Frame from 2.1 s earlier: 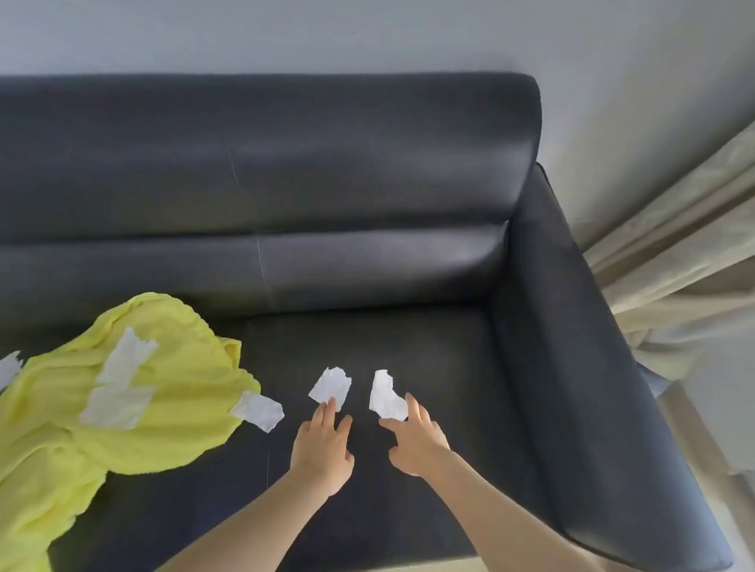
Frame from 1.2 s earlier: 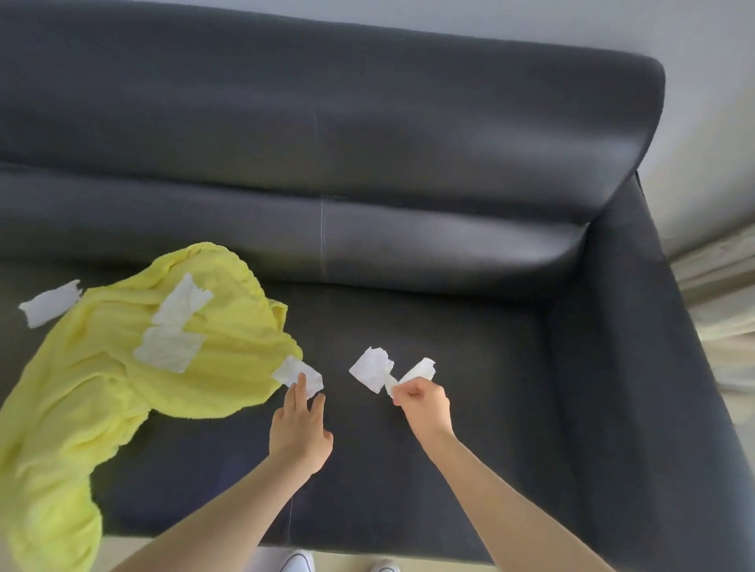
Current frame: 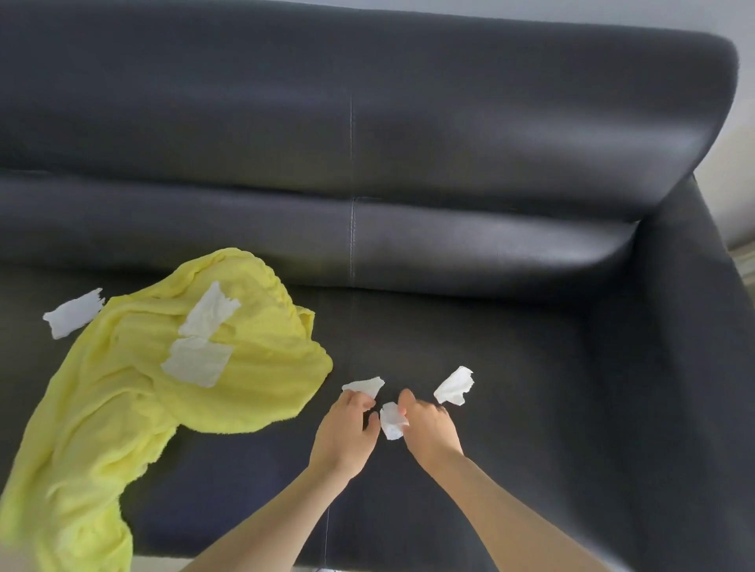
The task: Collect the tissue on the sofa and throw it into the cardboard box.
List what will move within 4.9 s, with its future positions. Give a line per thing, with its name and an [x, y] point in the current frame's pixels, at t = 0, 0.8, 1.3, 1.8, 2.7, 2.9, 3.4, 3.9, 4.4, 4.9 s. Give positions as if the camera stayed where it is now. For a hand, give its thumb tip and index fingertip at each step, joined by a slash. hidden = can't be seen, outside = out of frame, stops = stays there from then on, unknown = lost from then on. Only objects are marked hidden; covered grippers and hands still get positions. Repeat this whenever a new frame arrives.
white tissue bunch: [393, 420] [389, 413] [362, 414] [340, 409] [325, 404] [325, 390] [333, 384] [285, 402] [272, 378] [302, 376]
white tissue piece: [454, 386] [454, 386] [440, 381] [342, 410] hidden hidden hidden hidden hidden hidden
white tissue piece: [363, 387] [387, 410] hidden hidden hidden hidden hidden hidden hidden hidden
white tissue piece: [197, 362] [197, 362] [197, 362] [197, 362] [197, 362] [197, 362] [197, 362] [221, 364] [265, 362] [295, 374]
left hand: [372, 408]/[373, 402] [380, 406]/[378, 390] [354, 405]/[341, 382] [339, 388]/[331, 380] [315, 385]/[319, 366] [294, 384]/[306, 354] [223, 381]/[217, 352] [213, 388]/[222, 365] [240, 357]/[254, 346] [242, 361]/[246, 337]
right hand: [419, 421]/[406, 403] [456, 436]/[442, 408] [438, 417]/[428, 389] [375, 414]/[350, 431] [332, 402]/[332, 400] [334, 395]/[339, 396] [338, 391]/[345, 377] [283, 403]/[294, 378] [272, 387]/[268, 385] [304, 385]/[318, 369]

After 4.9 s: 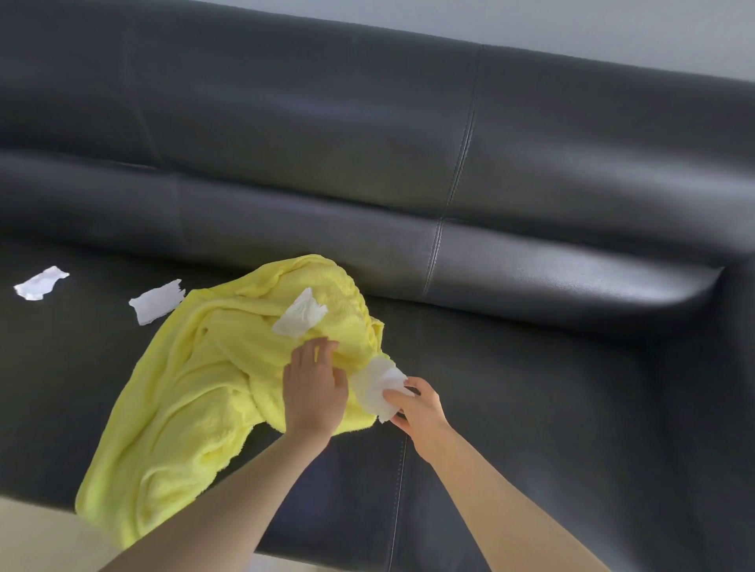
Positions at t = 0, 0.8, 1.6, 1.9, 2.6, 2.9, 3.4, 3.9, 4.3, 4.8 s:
white tissue bunch: [382, 387] [387, 381] [328, 384] [279, 369] [136, 349] [136, 316] [128, 297] [122, 306] [110, 309] [67, 284]
white tissue piece: [300, 314] [384, 375] hidden hidden hidden hidden hidden hidden hidden hidden
white tissue piece: [40, 283] [40, 283] [40, 283] [40, 283] [40, 283] [40, 283] [40, 283] [40, 283] [57, 279] [80, 283]
left hand: [333, 367]/[336, 344] [369, 362]/[374, 367] [312, 389]/[310, 377] [232, 385]/[235, 374] [73, 376]/[91, 363] [67, 349]/[91, 345] [51, 285]/[75, 286] [56, 295]/[58, 283] [39, 282]/[45, 293] [68, 278]/[74, 276]
right hand: [385, 395]/[396, 381] [390, 394]/[386, 384] [319, 399]/[324, 388] [273, 380]/[286, 362] [139, 349]/[136, 344] [135, 324]/[137, 325] [126, 296]/[139, 298] [114, 297]/[128, 312] [103, 306]/[132, 304] [53, 290]/[96, 274]

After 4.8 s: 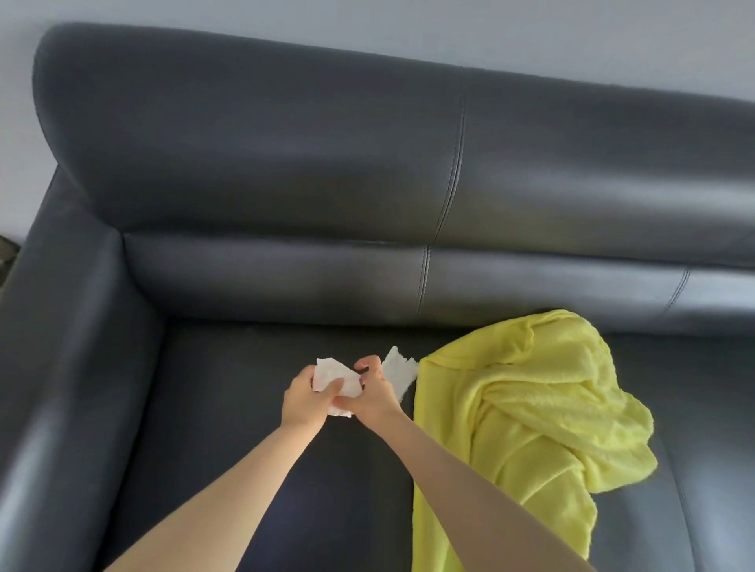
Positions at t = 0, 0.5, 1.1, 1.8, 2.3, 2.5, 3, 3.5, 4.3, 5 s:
white tissue bunch: [336, 384] [307, 401] [342, 407] [404, 383] [557, 412] [612, 444] outside outside outside outside
white tissue piece: [399, 370] [394, 374] [345, 407] hidden hidden hidden hidden hidden hidden hidden
left hand: [342, 378]/[331, 372] [302, 396]/[285, 384] [326, 376]/[332, 387] [429, 377]/[424, 379] [645, 435]/[633, 417] [726, 472]/[716, 464] outside outside outside outside
right hand: [333, 396]/[356, 366] [383, 409]/[383, 383] [345, 392]/[343, 392] [435, 389]/[441, 377] [658, 440]/[657, 430] [745, 490]/[749, 479] outside outside outside outside

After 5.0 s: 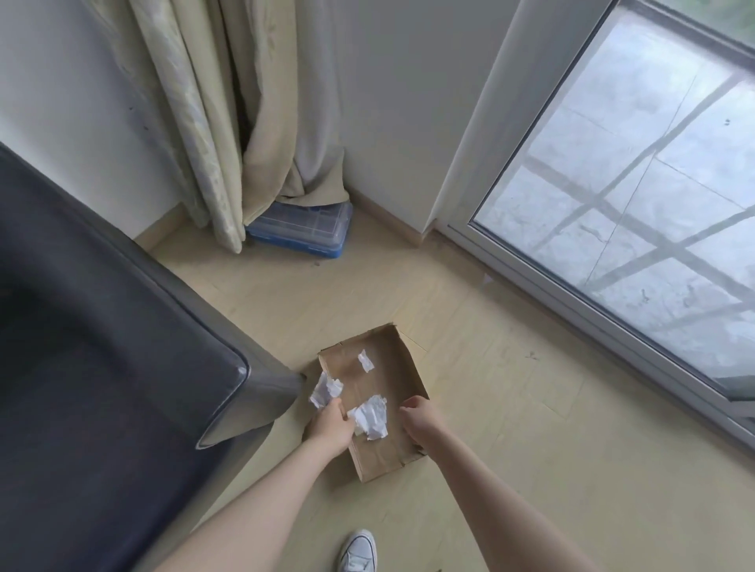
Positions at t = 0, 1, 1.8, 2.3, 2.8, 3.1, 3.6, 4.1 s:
left hand: [349, 415]/[353, 411] [328, 443]/[327, 429] [323, 398]/[324, 392] [343, 384]/[354, 377] [348, 384]/[356, 380] [341, 401]/[349, 397] [231, 492]/[253, 477] outside
right hand: [403, 415]/[397, 411] [346, 435]/[346, 429] [356, 390]/[358, 382] [373, 387]/[376, 377] [381, 395]/[379, 387] [387, 428]/[385, 419] [312, 493]/[307, 477] outside

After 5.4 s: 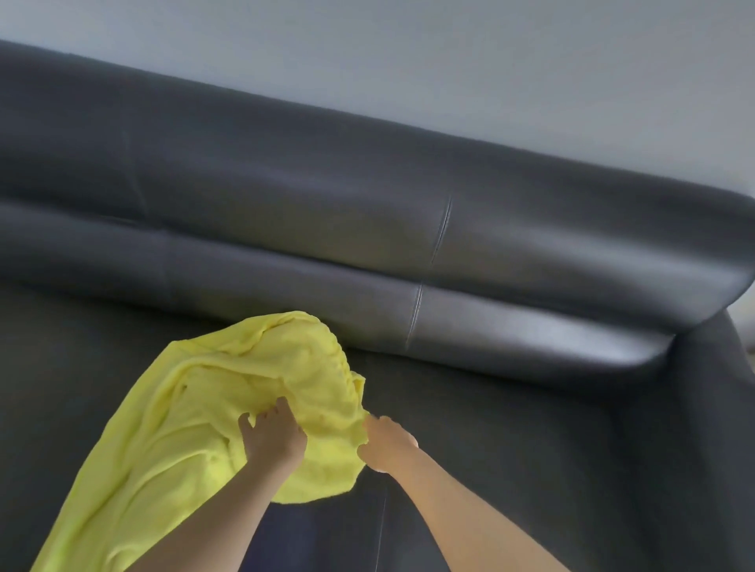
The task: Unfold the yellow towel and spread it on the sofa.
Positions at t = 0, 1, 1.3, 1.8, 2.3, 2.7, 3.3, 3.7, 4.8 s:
yellow towel: [230, 419] [183, 430] [94, 445] hidden hidden hidden hidden hidden hidden
left hand: [285, 421]/[280, 399] [283, 399]/[319, 354] [246, 341]/[242, 329] unknown
right hand: [369, 448]/[365, 424] [304, 413]/[287, 400] [291, 353]/[313, 352] unknown

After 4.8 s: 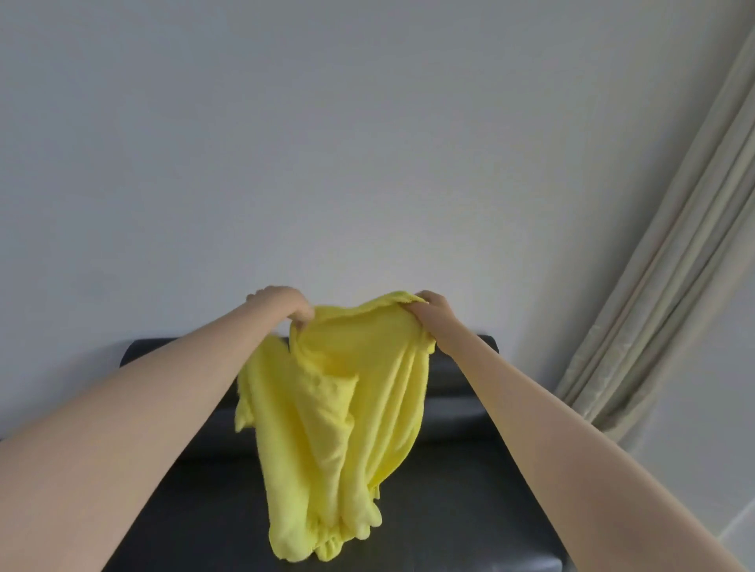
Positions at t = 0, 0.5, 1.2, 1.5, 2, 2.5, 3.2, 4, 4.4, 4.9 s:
yellow towel: [342, 413] [354, 437] [315, 399] [317, 392] [345, 401] [328, 393] [325, 381] [347, 398] [339, 390] [352, 408]
left hand: [302, 332]/[283, 311] [361, 312]/[363, 316] [322, 250]/[322, 273] [250, 274]/[241, 268] [341, 301]/[343, 309] [342, 255]/[341, 266] [292, 262]/[296, 268] [333, 273]/[345, 269] [244, 253]/[249, 248] [193, 275]/[197, 269]
right hand: [406, 306]/[405, 308] [367, 299]/[374, 297] [333, 362]/[334, 355] [360, 310]/[356, 315] [353, 290]/[358, 299] [362, 315]/[351, 326] [404, 360]/[392, 355] [385, 345]/[391, 348] [446, 351]/[440, 349] [476, 301]/[474, 318]

